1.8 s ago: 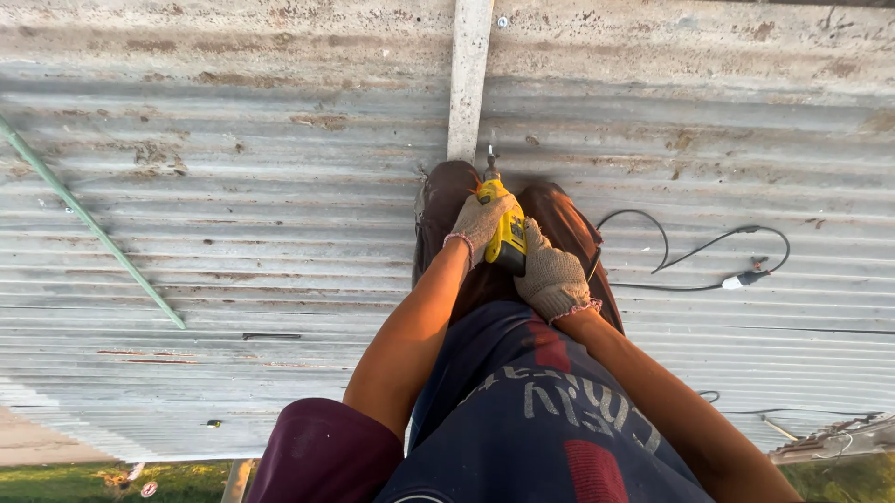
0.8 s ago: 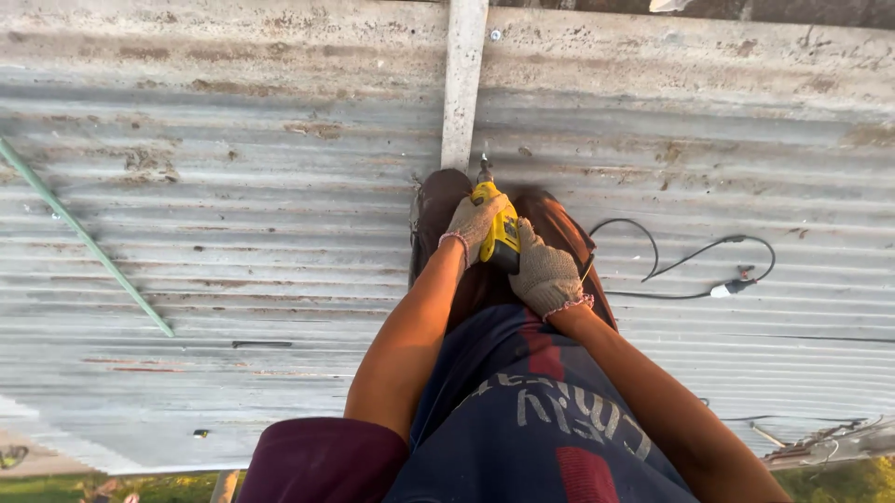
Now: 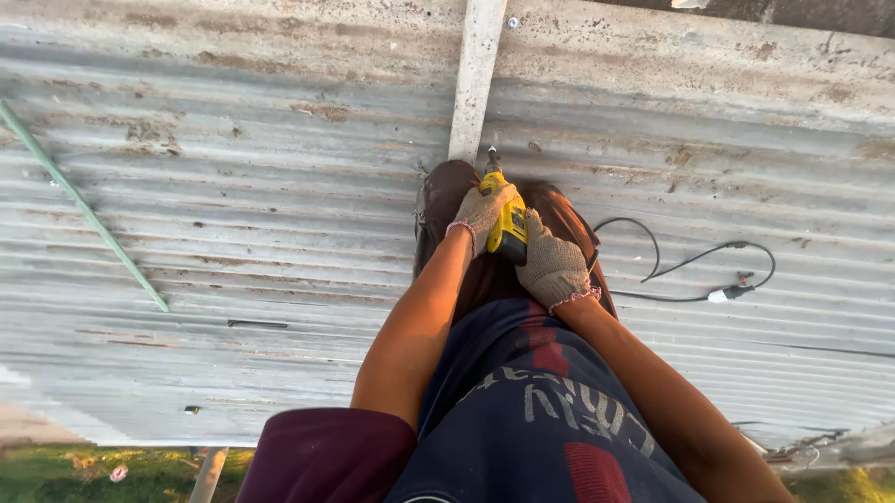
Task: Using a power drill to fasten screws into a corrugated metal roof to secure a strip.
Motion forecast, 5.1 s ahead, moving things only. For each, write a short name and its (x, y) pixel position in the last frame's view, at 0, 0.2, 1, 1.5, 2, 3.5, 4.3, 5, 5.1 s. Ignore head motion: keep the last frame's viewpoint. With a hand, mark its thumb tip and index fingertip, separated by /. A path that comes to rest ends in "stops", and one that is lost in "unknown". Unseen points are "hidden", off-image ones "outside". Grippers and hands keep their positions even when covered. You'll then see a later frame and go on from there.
yellow corded power drill: (506, 217) (504, 217) (503, 220) (506, 222) (507, 210) (505, 208) (528, 245) (535, 138) (471, 144)
left hand: (533, 183)/(498, 189) (528, 184)/(498, 194) (520, 186)/(501, 196) (495, 183)/(503, 197) (496, 182)/(507, 186) (497, 175)/(504, 185) (506, 193)/(511, 208) (462, 187)/(473, 154) (417, 76)/(435, 79)
right hand: (514, 265)/(528, 214) (511, 263)/(530, 210) (512, 222)/(526, 221) (512, 258)/(524, 215) (520, 249)/(527, 200) (515, 253)/(525, 199) (549, 326)/(546, 257) (638, 228)/(634, 236) (675, 209)/(667, 210)

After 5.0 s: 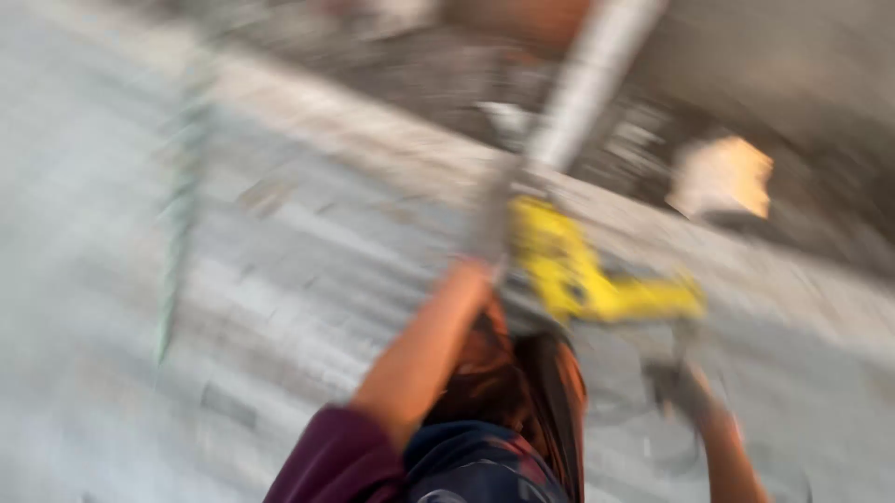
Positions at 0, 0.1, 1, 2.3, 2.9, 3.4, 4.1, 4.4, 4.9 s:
yellow corded power drill: (566, 268) (516, 248) (588, 274) (586, 266) stops
small translucent plastic bag: (723, 179) (723, 179) (723, 179) (728, 296) (712, 292) (707, 307) (691, 303) stops
left hand: (497, 273)/(513, 251) (490, 166)/(501, 173) (647, 256)/(633, 253) (712, 295)/(730, 295) (701, 299)/(711, 304) (696, 312)/(711, 313) (547, 223)/(547, 219) (523, 147)/(524, 148) (542, 145)/(523, 144)
right hand: (650, 366)/(646, 377) (687, 360)/(681, 361) (724, 355)/(730, 357) (729, 325)/(740, 317) (709, 293)/(717, 288) (703, 354)/(709, 351) (571, 292)/(582, 284) (605, 258)/(629, 270) (631, 252)/(628, 262)

